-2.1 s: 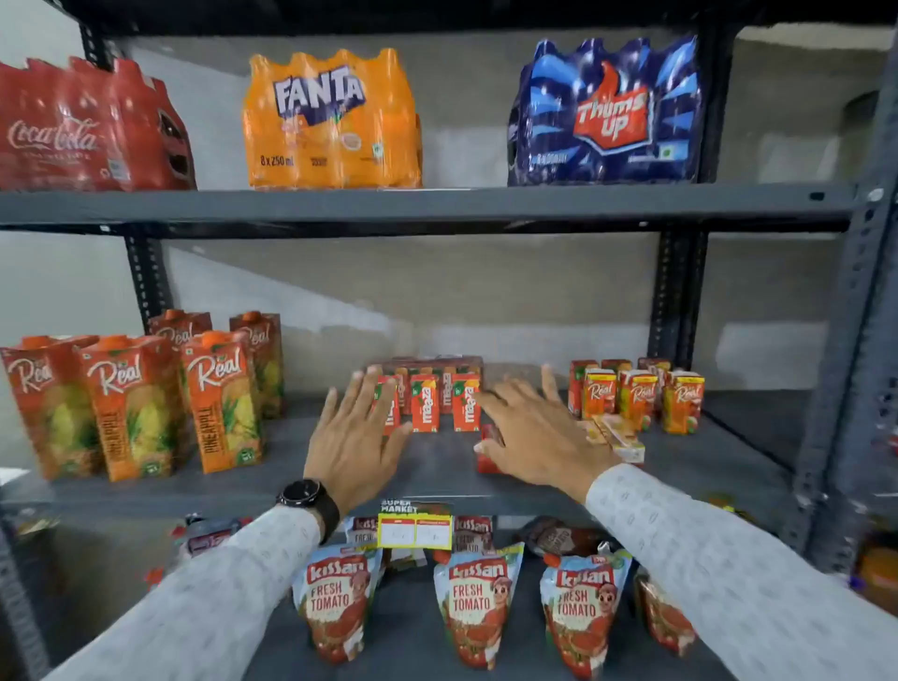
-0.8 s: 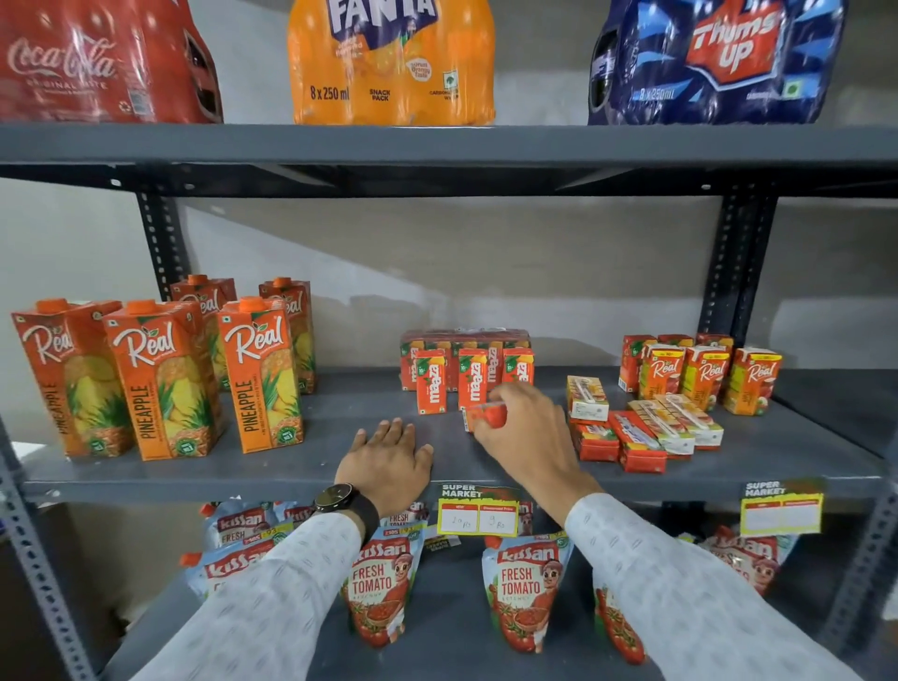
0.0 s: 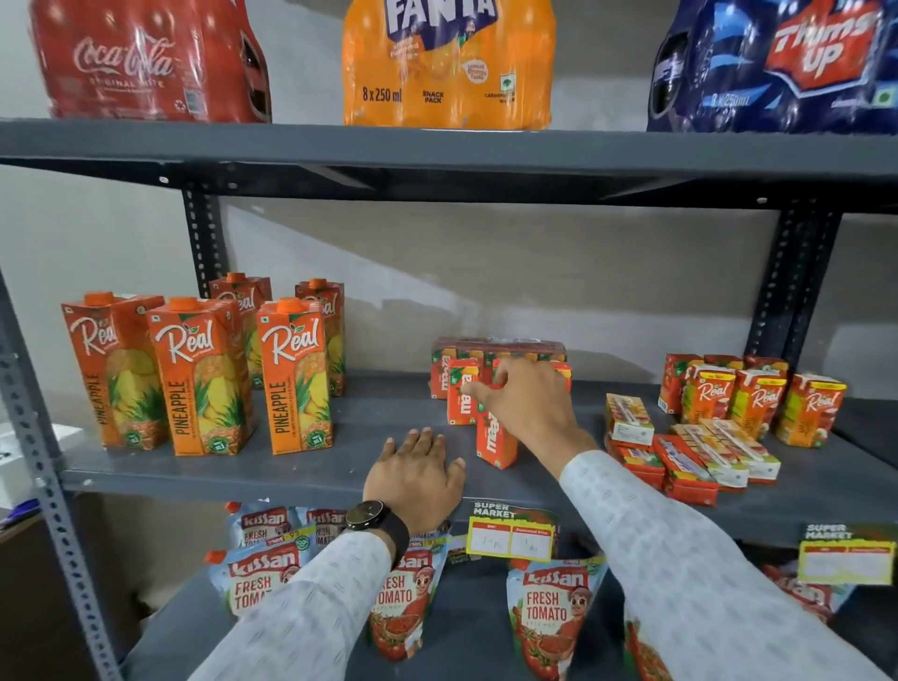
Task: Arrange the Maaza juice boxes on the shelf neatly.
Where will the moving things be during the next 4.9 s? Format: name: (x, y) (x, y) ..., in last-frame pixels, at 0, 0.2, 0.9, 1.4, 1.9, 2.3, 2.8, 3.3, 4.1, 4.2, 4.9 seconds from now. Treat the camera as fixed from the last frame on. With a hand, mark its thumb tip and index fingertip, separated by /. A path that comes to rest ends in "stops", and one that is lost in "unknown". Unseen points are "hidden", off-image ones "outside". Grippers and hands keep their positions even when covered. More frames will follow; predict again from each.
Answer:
small red Maaza juice box: (494, 433) (484, 425) (469, 417) stops
small orange Real juice box: (629, 418) (629, 418) (629, 418) (622, 415) (575, 430) (559, 427) (552, 414) (555, 410) (547, 414) (547, 409) (776, 376)
right hand: (463, 382)/(495, 385) (461, 394)/(482, 379) (458, 435)/(471, 408) (597, 425)/(648, 415) (591, 408)/(567, 387) (549, 407)/(558, 379) (518, 413)/(572, 385) (527, 413)/(571, 380) (534, 415)/(580, 380) (516, 419)/(580, 384) (742, 377)/(801, 346)

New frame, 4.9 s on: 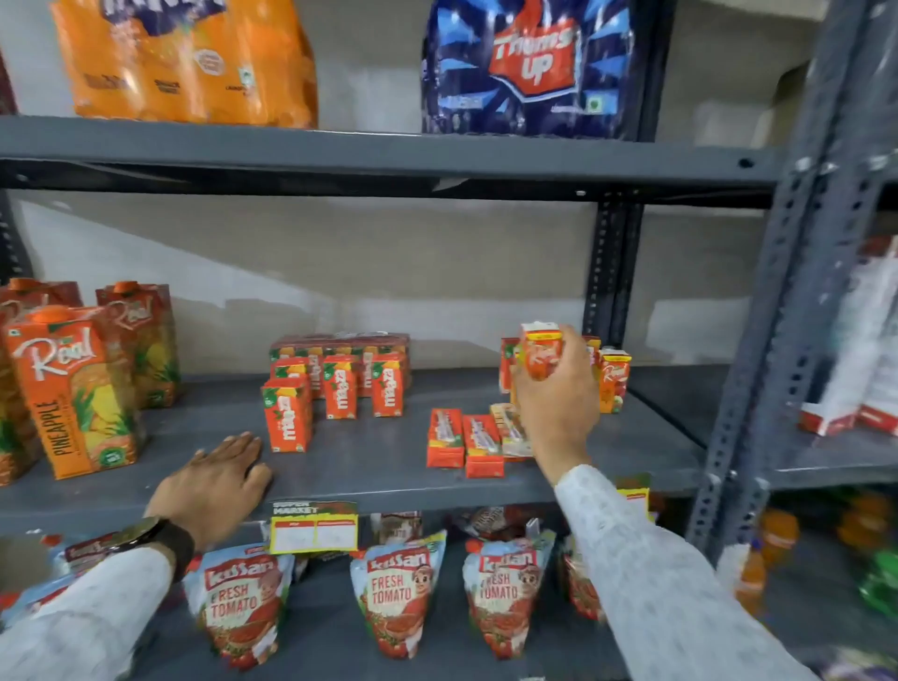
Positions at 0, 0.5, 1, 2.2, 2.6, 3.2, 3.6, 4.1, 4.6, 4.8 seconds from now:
small red Maaza juice box: (445, 437) (445, 437) (445, 437) (428, 457) (402, 399) (399, 420) (381, 423) (403, 398) (354, 409) (335, 412)
small orange Real juice box: (542, 355) (623, 391) (621, 391) (614, 398) stops
left hand: (259, 465)/(255, 434) (256, 463)/(250, 435) (264, 455)/(268, 450) (346, 480)/(332, 472) (347, 478)/(332, 468) stops
right hand: (517, 358)/(560, 327) (592, 400)/(639, 377) (591, 399)/(647, 385) (397, 442)/(426, 416) (380, 404)/(418, 364) (381, 424)/(417, 394) (368, 438)/(402, 394) (359, 410)/(416, 382) (337, 423)/(368, 393) (319, 425)/(347, 399)

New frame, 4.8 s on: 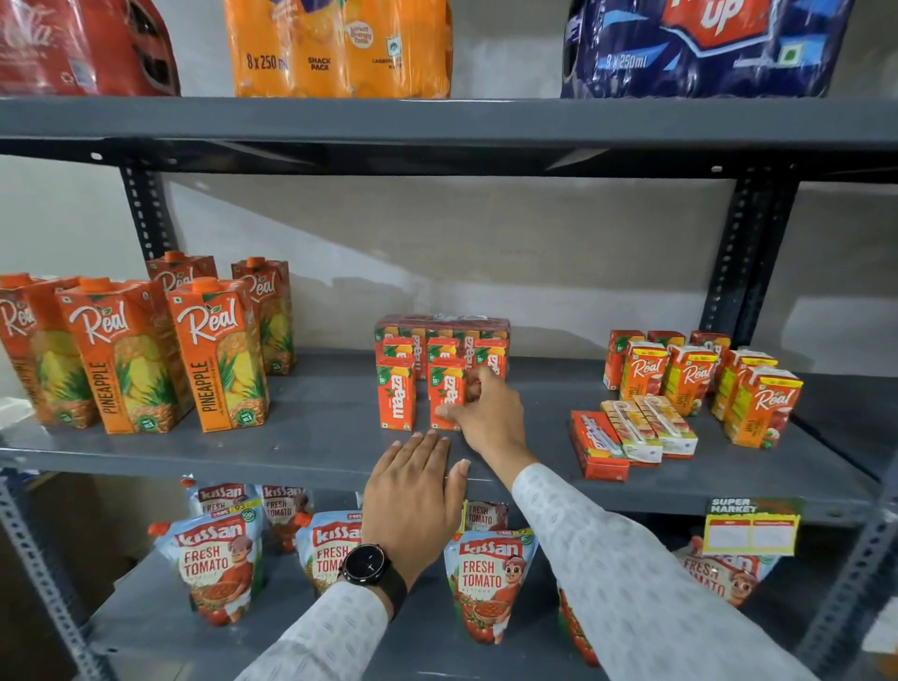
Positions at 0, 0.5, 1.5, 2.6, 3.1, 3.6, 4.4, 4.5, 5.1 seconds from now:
small red Maaza juice box: (598, 445) (575, 427) (532, 394) (521, 388) (520, 391) (516, 392) (504, 395) stops
left hand: (464, 460)/(445, 444) (462, 464)/(443, 453) (464, 460)/(444, 447) (462, 460)/(443, 452) (462, 460)/(443, 448) (461, 460)/(443, 449) (461, 461)/(443, 450) (461, 461)/(443, 449) (575, 472)/(560, 453)
right hand: (431, 406)/(458, 383) (563, 429)/(582, 411) (532, 415)/(533, 370) (494, 400)/(527, 361) (489, 398)/(534, 359) (492, 399)/(535, 358) (506, 400)/(518, 362) (504, 401)/(515, 363) (622, 401)/(618, 389)

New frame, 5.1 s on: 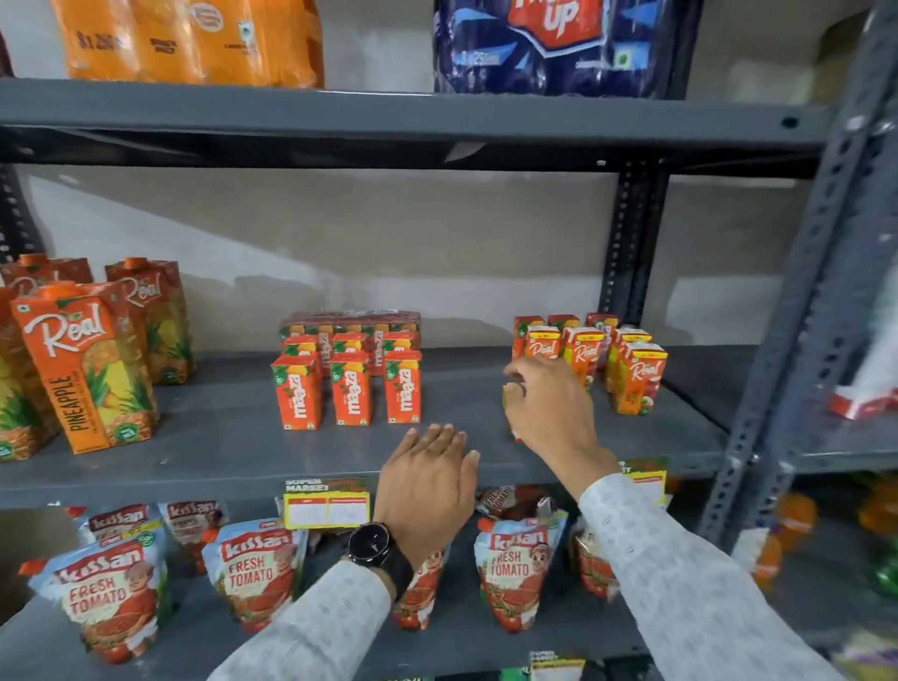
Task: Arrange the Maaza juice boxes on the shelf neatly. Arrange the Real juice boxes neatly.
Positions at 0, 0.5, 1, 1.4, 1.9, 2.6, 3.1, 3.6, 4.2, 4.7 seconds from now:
small orange Real juice box: (515, 400) (493, 403) (487, 386) stops
small orange Real juice box: (561, 404) (561, 404) (561, 404) (561, 404) (561, 404) (546, 406) (536, 408) (542, 385) stops
right hand: (510, 382)/(508, 372) (486, 427)/(518, 402) (466, 370)/(500, 347) (459, 383)/(498, 341) (461, 386)/(502, 363) (521, 379)/(543, 360) (523, 393)/(559, 402) (540, 389)/(559, 350) (516, 380)/(556, 352) (528, 389)/(566, 355)

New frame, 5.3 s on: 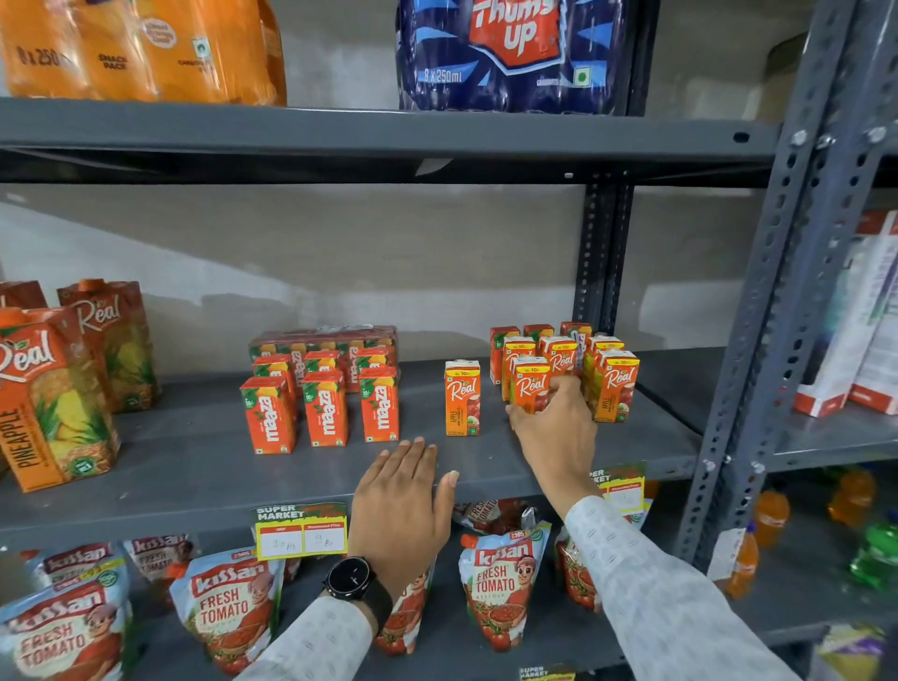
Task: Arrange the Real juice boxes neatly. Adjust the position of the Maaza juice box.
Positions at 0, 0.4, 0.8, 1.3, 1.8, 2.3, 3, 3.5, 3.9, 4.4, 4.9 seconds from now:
small orange Real juice box: (615, 386) (615, 386) (615, 386) (615, 386) (615, 386) (615, 386) (618, 385) (616, 385) (619, 393) (633, 412) (634, 410)
small orange Real juice box: (463, 399) (463, 399) (463, 399) (465, 391) (516, 383) (519, 387) (533, 389) (541, 390) (542, 397) (549, 418) (555, 418)
small orange Real juice box: (529, 389) (565, 381) (567, 380) (566, 384) (566, 384) (568, 376) (570, 388) (577, 388) (580, 395) (595, 415) (596, 415)
left hand: (449, 474)/(428, 462) (450, 473)/(428, 459) (450, 472)/(428, 458) (448, 477)/(427, 461) (450, 473)/(429, 456) (450, 466)/(437, 462) (540, 408)/(522, 385) (554, 407)/(533, 385) (554, 412)/(538, 391) (569, 438)/(547, 411) (562, 440)/(511, 397)
right hand: (506, 404)/(550, 383) (540, 393)/(577, 374) (543, 393)/(587, 368) (443, 405)/(489, 380) (496, 396)/(538, 375) (534, 405)/(551, 382) (612, 390)/(619, 364) (607, 390)/(612, 365) (613, 398)/(614, 370) (628, 416)/(628, 389) (634, 428)/(664, 372)

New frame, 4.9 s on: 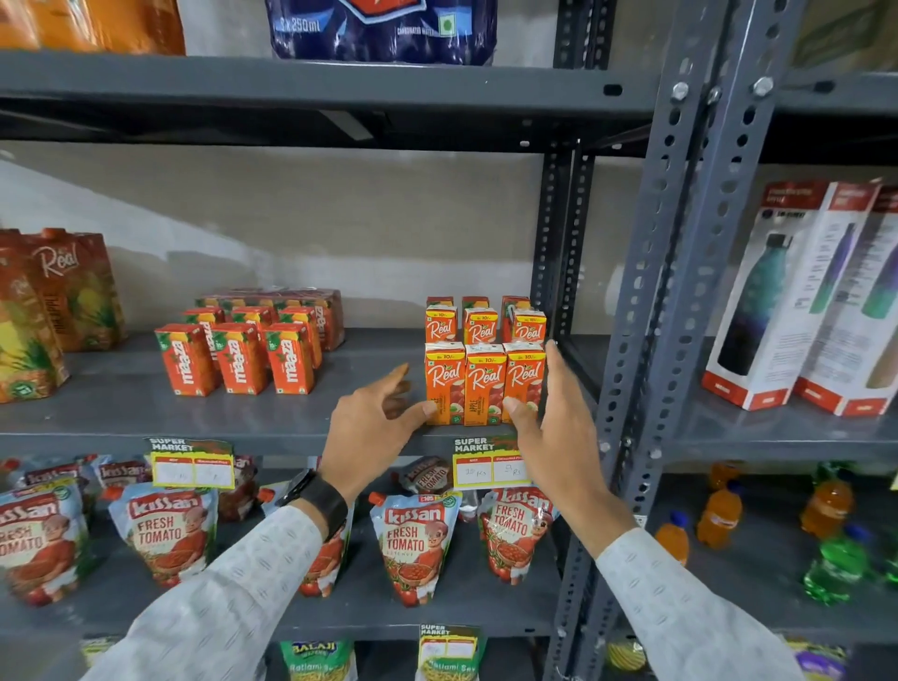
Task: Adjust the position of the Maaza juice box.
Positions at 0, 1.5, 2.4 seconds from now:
small red Maaza juice box: (185, 359) (198, 360) (153, 387)
small red Maaza juice box: (239, 358) (233, 359) (195, 387)
small red Maaza juice box: (290, 358) (274, 360) (242, 387)
left hand: (434, 402)/(402, 358) (200, 367)/(208, 349) (163, 389)/(168, 375)
right hand: (510, 396)/(550, 343) (259, 363)/(277, 345) (224, 385)/(249, 366)

